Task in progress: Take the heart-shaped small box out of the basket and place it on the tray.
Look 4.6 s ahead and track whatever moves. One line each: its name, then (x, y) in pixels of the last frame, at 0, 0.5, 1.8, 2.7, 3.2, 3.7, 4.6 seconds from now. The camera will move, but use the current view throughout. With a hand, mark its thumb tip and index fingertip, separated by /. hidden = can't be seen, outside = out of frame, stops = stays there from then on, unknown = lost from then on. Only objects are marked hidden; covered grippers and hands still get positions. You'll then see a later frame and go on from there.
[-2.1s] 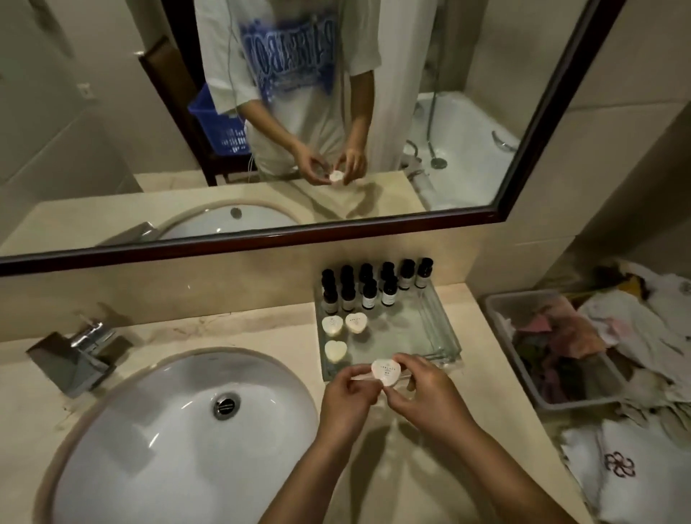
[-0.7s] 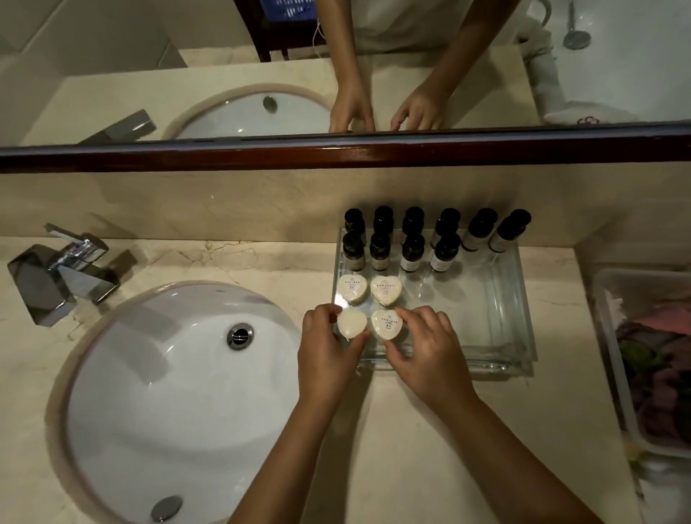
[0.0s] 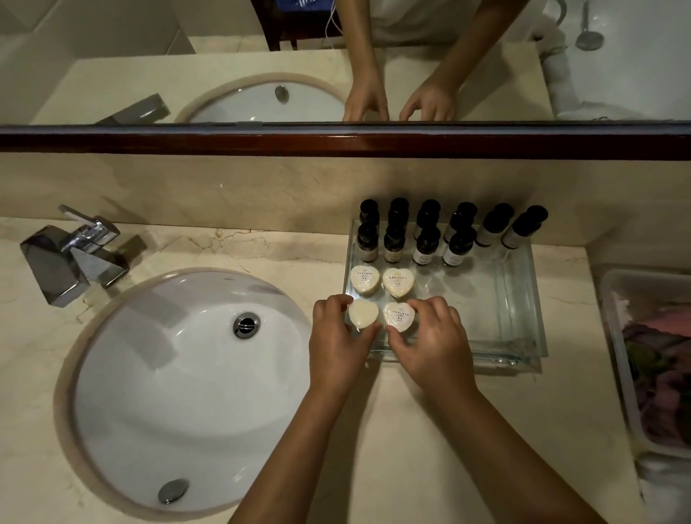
clear drawer tray: (446, 319) (446, 319) (436, 356) (429, 449) (437, 460) (464, 482) outside
left hand: (379, 318)/(351, 294) (373, 329)/(342, 297) (360, 381)/(369, 402) (342, 464)/(343, 453) (343, 471)/(346, 457) (349, 469)/(348, 457) outside
right hand: (392, 322)/(409, 307) (403, 322)/(429, 297) (507, 387)/(506, 385) (521, 500)/(542, 476) (521, 494)/(535, 471) (530, 497)/(535, 469) outside

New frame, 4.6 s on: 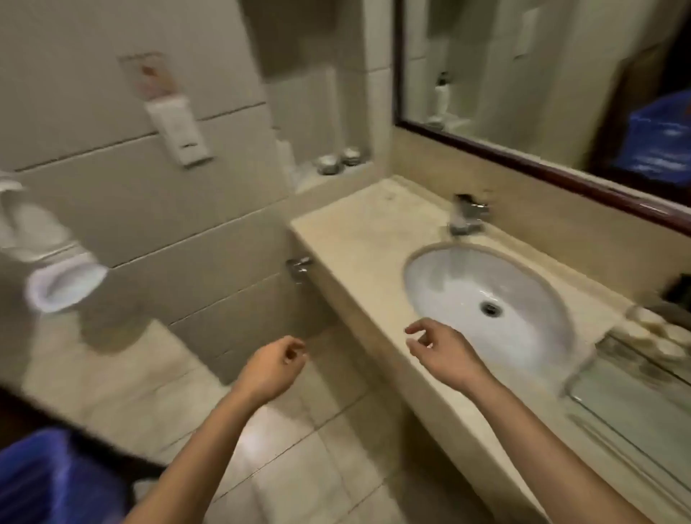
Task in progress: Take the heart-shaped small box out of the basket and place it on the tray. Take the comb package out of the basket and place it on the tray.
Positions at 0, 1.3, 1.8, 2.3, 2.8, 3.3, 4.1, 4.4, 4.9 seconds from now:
translucent packets with red item: hidden outside outside outside outside outside outside outside (180, 346)
left hand: (306, 354)/(305, 345) outside outside outside outside outside outside outside (138, 370)/(134, 358)
right hand: (408, 337)/(404, 332) outside outside outside/(59, 523) outside outside outside outside (162, 351)/(172, 338)

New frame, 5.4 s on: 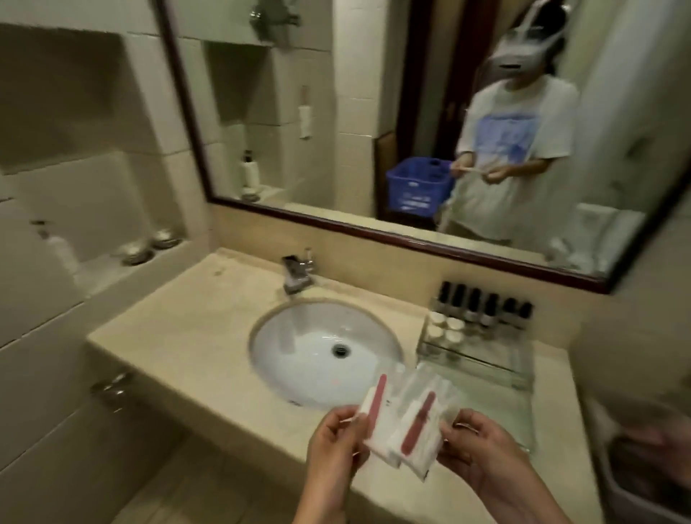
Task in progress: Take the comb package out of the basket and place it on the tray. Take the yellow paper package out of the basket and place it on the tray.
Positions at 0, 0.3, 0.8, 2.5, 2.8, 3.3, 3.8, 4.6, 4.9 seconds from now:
translucent packets with red item: (405, 416) (507, 402) (504, 376) (443, 375) (444, 372) (444, 374) (446, 369) (439, 370) (439, 370)
left hand: (369, 421)/(369, 422) (468, 390)/(469, 393) (502, 373)/(495, 361) (428, 399)/(435, 382) (424, 386)/(432, 373) (422, 383)/(431, 373) (414, 383)/(425, 370) (429, 380)/(425, 368) (371, 403)/(364, 389)
right hand: (433, 445)/(436, 426) (536, 416)/(537, 416) (516, 387)/(525, 382) (463, 381)/(464, 382) (456, 378)/(473, 369) (451, 407)/(470, 389) (459, 383)/(473, 370) (491, 391)/(487, 385) (437, 380)/(436, 374)

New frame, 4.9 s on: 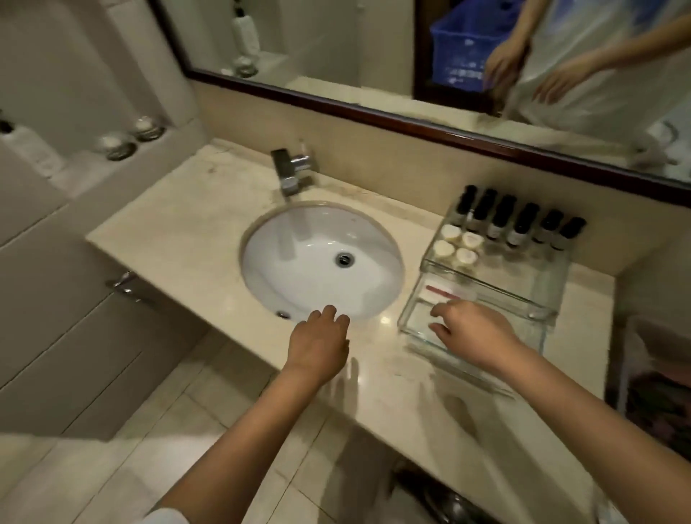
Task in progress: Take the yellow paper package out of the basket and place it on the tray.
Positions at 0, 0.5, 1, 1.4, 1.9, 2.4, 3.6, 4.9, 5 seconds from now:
left hand: (345, 333)/(342, 316) outside outside outside outside outside outside outside outside
right hand: (427, 317)/(430, 307) outside/(3, 503) outside outside outside outside outside outside outside

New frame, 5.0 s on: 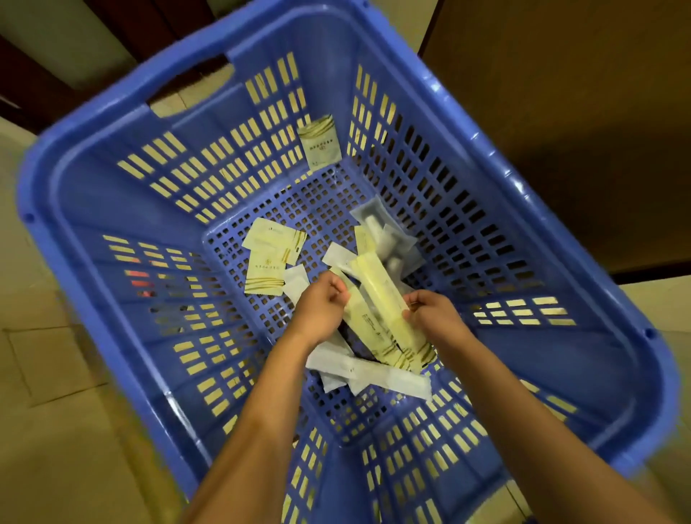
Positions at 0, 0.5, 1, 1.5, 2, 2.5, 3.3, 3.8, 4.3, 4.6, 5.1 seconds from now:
long yellow paper packets: (382, 311) (402, 357) hidden hidden hidden hidden hidden hidden hidden hidden hidden
left hand: (342, 292)/(345, 294) (325, 275)/(338, 261) unknown
right hand: (408, 316)/(397, 309) (429, 345)/(424, 357) unknown

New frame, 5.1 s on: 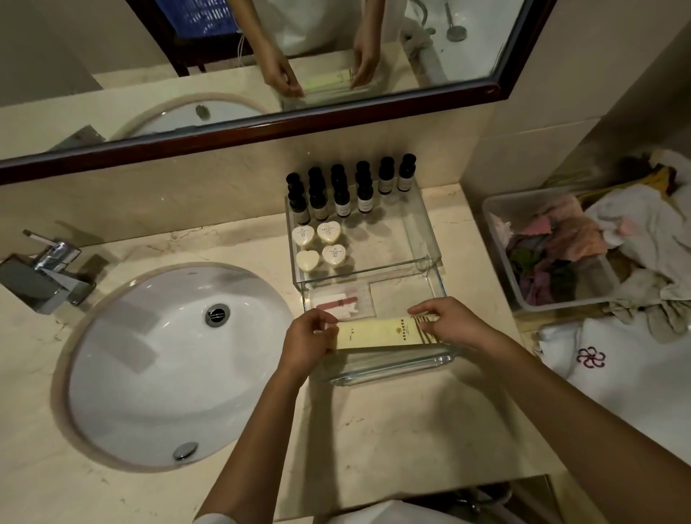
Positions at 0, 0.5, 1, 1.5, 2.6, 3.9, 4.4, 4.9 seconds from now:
long yellow paper packets: (380, 333) (379, 345) (370, 347) (368, 348) (371, 351) hidden hidden hidden
left hand: (332, 326)/(336, 324) (340, 348)/(344, 325) (338, 347)/(336, 325) (334, 346)/(332, 325) (321, 374)/(313, 350) outside outside outside
right hand: (422, 322)/(409, 309) (413, 333)/(413, 325) (403, 339)/(403, 325) (405, 348)/(399, 326) (456, 324)/(448, 308) unknown

